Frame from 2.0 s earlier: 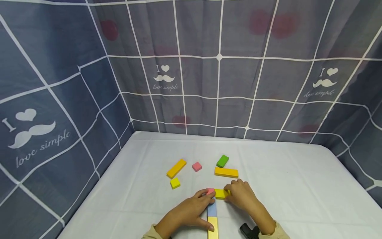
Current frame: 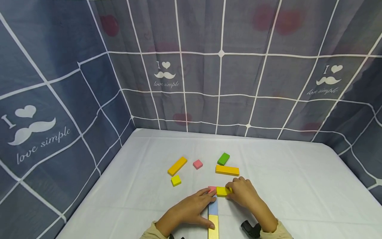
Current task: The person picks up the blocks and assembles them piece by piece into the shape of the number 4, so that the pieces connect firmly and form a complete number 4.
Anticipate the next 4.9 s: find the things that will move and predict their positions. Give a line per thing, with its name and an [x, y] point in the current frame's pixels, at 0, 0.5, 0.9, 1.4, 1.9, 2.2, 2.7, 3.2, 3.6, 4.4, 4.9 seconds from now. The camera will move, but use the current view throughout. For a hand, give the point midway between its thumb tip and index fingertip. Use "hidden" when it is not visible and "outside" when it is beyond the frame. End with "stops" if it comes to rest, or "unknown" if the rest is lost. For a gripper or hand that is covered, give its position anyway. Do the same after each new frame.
right hand: [228, 198] [227, 198] [227, 198] [227, 199] [230, 180] [225, 166] [222, 161] [222, 162] [223, 166] [224, 171] [220, 172]

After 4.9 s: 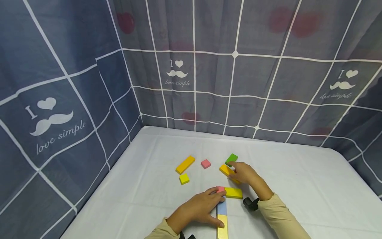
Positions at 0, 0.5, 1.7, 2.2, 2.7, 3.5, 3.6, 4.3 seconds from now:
long orange-yellow block: [230, 174] [226, 175] [220, 175] stops
right hand: [228, 173] [222, 173] [219, 174] [220, 177] [219, 176] [220, 179] stops

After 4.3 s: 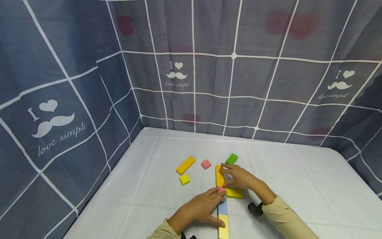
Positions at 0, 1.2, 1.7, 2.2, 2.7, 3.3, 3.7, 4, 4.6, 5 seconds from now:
left hand: [224, 216] [225, 216] [224, 216] [224, 216] [224, 216] [224, 216] [224, 216] [224, 215] [224, 212] [213, 196]
right hand: [222, 180] [226, 196] [223, 199] [223, 204] stops

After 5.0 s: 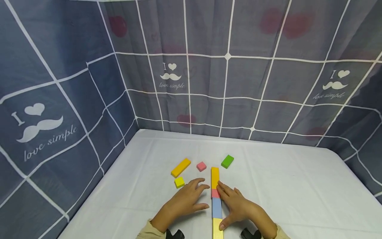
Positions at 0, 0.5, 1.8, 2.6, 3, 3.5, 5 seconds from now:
green rectangular block: [227, 161] [227, 161] [227, 161] [228, 163] [227, 160] [219, 163] [202, 197]
left hand: [207, 199] [196, 189] [207, 161] [229, 166] [229, 163] [219, 166] [203, 200]

